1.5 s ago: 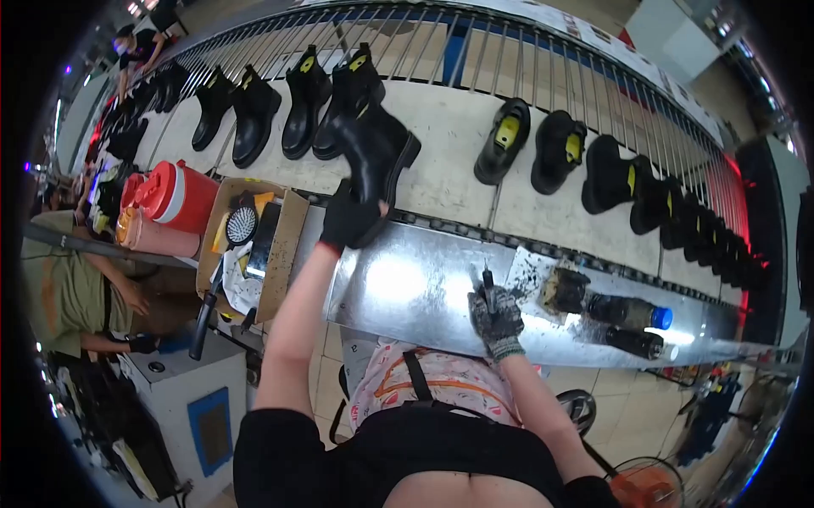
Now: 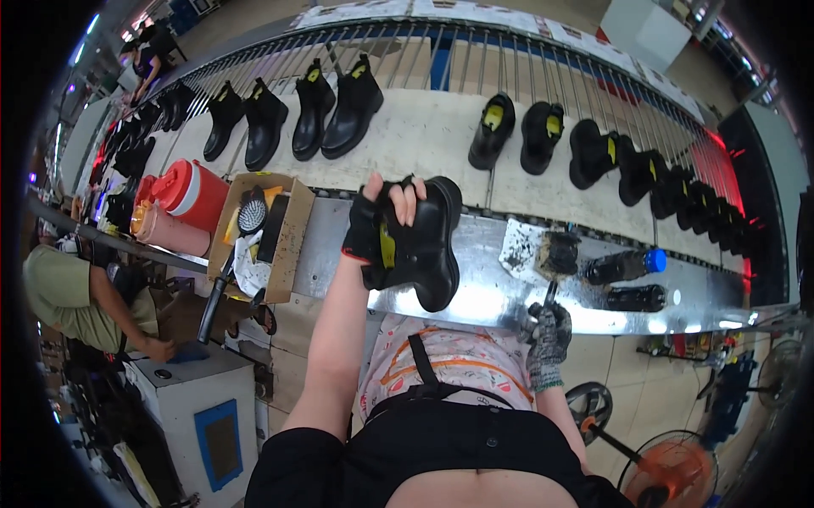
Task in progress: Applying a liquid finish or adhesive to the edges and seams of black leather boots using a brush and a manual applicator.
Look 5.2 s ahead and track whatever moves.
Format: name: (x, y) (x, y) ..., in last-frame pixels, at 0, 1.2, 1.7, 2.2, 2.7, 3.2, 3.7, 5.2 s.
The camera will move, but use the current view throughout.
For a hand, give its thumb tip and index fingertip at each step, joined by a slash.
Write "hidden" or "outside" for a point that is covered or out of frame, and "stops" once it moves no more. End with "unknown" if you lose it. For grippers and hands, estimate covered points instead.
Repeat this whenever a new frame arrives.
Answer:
black leather ankle boot: (417, 244) (431, 252) (420, 241) (396, 232) (391, 233) (405, 225) (416, 230) (449, 281)
pen-shaped applicator brush: (548, 298) (493, 238) (480, 231) (446, 247) (450, 267) (475, 282) (491, 282) (494, 291)
left hand: (371, 171)/(393, 223) (401, 191)/(412, 248) (379, 179)/(396, 235) (335, 167)/(356, 209) (327, 169)/(349, 204) (341, 148)/(367, 174) (374, 166)/(374, 166) (438, 321)/(434, 292)
right hand: (547, 311)/(552, 304) (493, 287)/(495, 262) (487, 267)/(491, 263) (456, 275)/(447, 272) (468, 283)/(461, 289) (510, 278)/(481, 289) (535, 270)/(500, 281) (516, 292)/(500, 300)

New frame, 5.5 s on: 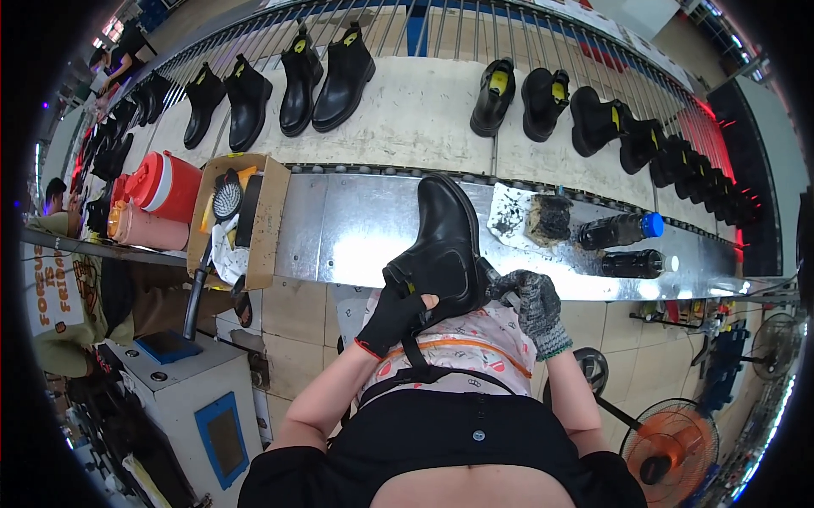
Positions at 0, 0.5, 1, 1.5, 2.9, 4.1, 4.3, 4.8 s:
black leather ankle boot: (441, 254) (449, 247) (448, 231) (429, 115) (446, 90) stops
black leather ankle boot: (343, 80) (343, 80) (343, 80) (343, 80) (366, 141) (387, 210) (383, 226) (405, 230)
pen-shaped applicator brush: (491, 273) (515, 296) (518, 292) (555, 257) (550, 265) (550, 264) (536, 260) (499, 221)
left hand: (434, 298)/(430, 271) (441, 278)/(443, 263) (426, 246)/(439, 245) (420, 118)/(418, 110) (375, 143)/(355, 139) (317, 137)/(364, 185) (330, 168)/(379, 226) (386, 171)/(408, 236)
right hand: (512, 284)/(500, 286) (534, 316)/(519, 321) (540, 321)/(529, 327) (555, 276)/(563, 260) (552, 272)/(537, 273) (549, 277)/(559, 265) (543, 276)/(541, 267) (503, 285)/(508, 252)

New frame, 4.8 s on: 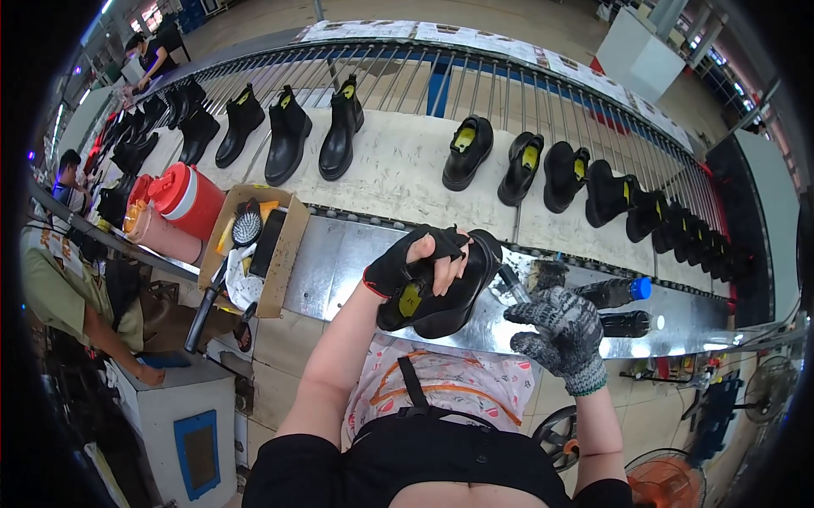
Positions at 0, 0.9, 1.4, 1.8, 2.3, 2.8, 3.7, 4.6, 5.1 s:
black leather ankle boot: (440, 287) (434, 280) (406, 254) (401, 252) (409, 251) (425, 268) (436, 293) (445, 278) (433, 283)
pen-shaped applicator brush: (514, 284) (493, 282) (461, 291) (464, 301) (473, 312) (498, 303) (480, 321) (496, 337) (538, 317)
left hand: (425, 232)/(431, 291) (398, 211)/(413, 277) (344, 174)/(370, 220) (333, 171)/(365, 200) (363, 194)/(371, 189) (407, 251)/(373, 234) (421, 331)/(414, 305) (426, 298)/(434, 293) (414, 313)/(422, 297)
right hand: (512, 342)/(519, 313) (500, 320)/(498, 309) (474, 308)/(474, 312) (477, 308)/(469, 310) (493, 311)/(483, 321) (512, 303)/(497, 311) (498, 318)/(482, 326) (503, 368)/(493, 371) (526, 335)/(529, 318)

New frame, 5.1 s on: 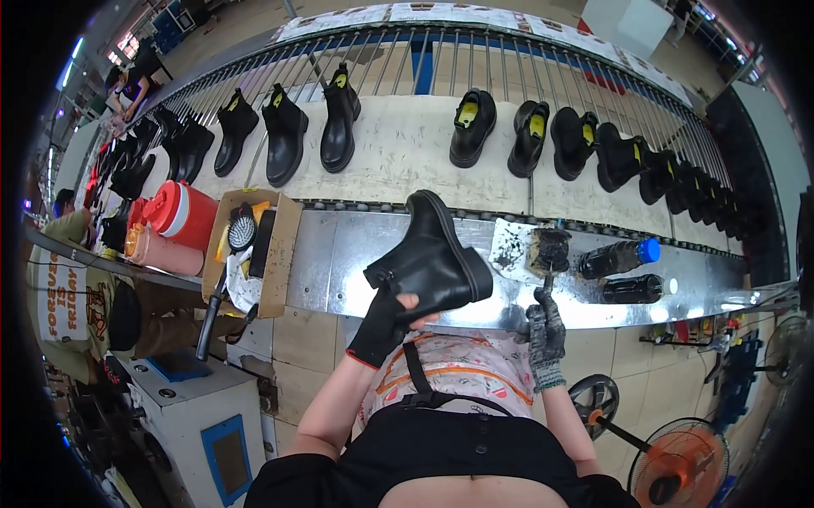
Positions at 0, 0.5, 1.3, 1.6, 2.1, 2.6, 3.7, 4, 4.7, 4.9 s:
black leather ankle boot: (430, 262) (455, 275) (452, 257) (445, 270) (390, 263) (378, 266) (375, 271) (375, 271) (383, 264) (395, 264)
pen-shaped applicator brush: (547, 287) (532, 208) (541, 199) (557, 221) (561, 294) (550, 295) (551, 292) (549, 291) (539, 299) (542, 296)
left hand: (412, 296)/(421, 277) (406, 334)/(407, 290) (408, 311)/(403, 277) (413, 323)/(412, 288) (369, 304)/(366, 285) (346, 269)/(338, 264) (416, 227)/(417, 204) (503, 311)/(517, 276) (353, 263)/(337, 266) (362, 260)/(343, 258)
right hand: (536, 308)/(538, 289) (489, 244)/(511, 218) (483, 249)/(516, 214) (535, 248)/(528, 230) (540, 305)/(565, 287) (535, 297)/(543, 289) (536, 291)/(540, 289) (537, 291)/(539, 288) (523, 313)/(526, 305) (525, 306)/(528, 303)

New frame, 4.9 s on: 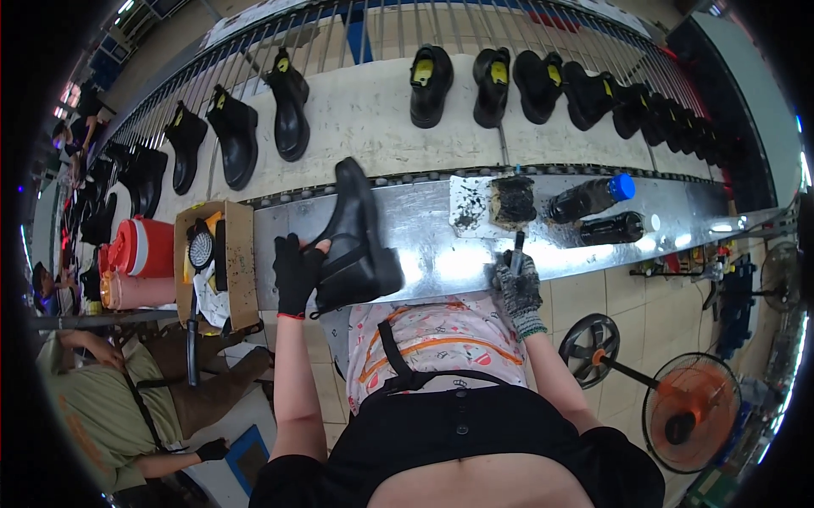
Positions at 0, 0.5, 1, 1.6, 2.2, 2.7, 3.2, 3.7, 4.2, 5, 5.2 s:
black leather ankle boot: (354, 244) (383, 228) (342, 182) (367, 91) (361, 96) stops
black leather ankle boot: (290, 107) (290, 107) (290, 107) (290, 107) (291, 107) (297, 216) (323, 255) (316, 248) (308, 263) (306, 255) (306, 250)
pen-shaped applicator brush: (518, 250) (530, 246) (528, 244) (537, 256) (540, 254) (523, 239) (528, 244) (513, 243) (420, 212) (406, 211) (391, 210)
left hand: (321, 246)/(303, 248) (435, 295)/(368, 241) (310, 181)/(317, 170) (373, 118)/(336, 99) (313, 127)/(284, 122) (328, 250)/(295, 229) (315, 210)/(318, 194) (268, 175)/(305, 216) (281, 203)/(321, 251) (271, 202)/(317, 249) (256, 193)/(297, 241)
right hand: (502, 263)/(505, 259) (512, 251)/(516, 246) (510, 255)/(516, 252) (515, 262)/(519, 261) (522, 263)/(527, 255) (511, 242)/(515, 235) (513, 261)/(530, 237) (518, 258)/(522, 242) (441, 266)/(435, 241) (426, 253)/(422, 238) (411, 249)/(408, 238)

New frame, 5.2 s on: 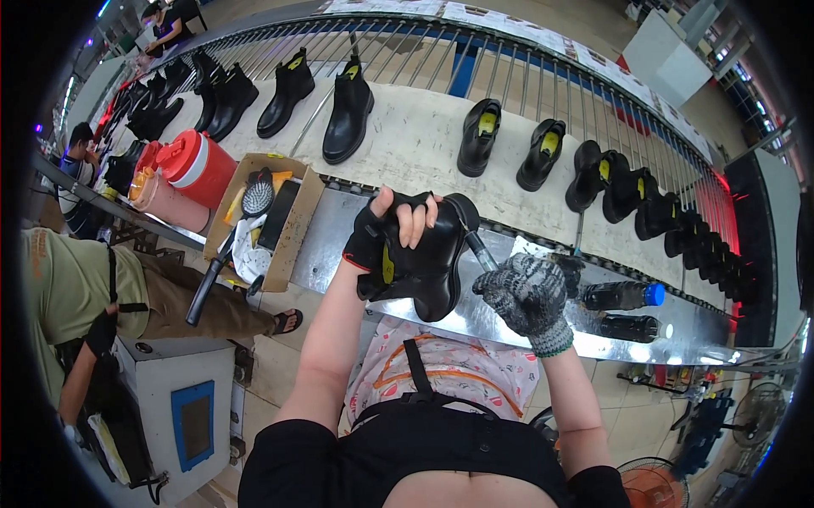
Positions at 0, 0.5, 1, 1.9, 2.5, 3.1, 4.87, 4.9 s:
black leather ankle boot: (425, 259) (400, 242) (399, 237) (422, 231) (429, 272) (450, 294) (423, 122) (425, 125)
pen-shaped applicator brush: (481, 253) (446, 258) (461, 284) (495, 296) (503, 290) (494, 308) (544, 308) (545, 308)
left hand: (381, 183)/(393, 245) (340, 168)/(358, 216) (341, 158)/(363, 195) (400, 167)/(388, 159) (413, 266)/(366, 240) (434, 334)/(418, 291) (431, 119)/(411, 113) (433, 119)/(412, 113)
right hand: (484, 293)/(485, 283) (449, 289)/(452, 289) (461, 311)/(480, 306) (502, 308)/(505, 304) (509, 299)/(506, 300) (509, 313)/(497, 324) (526, 317)/(540, 306) (526, 317)/(539, 307)

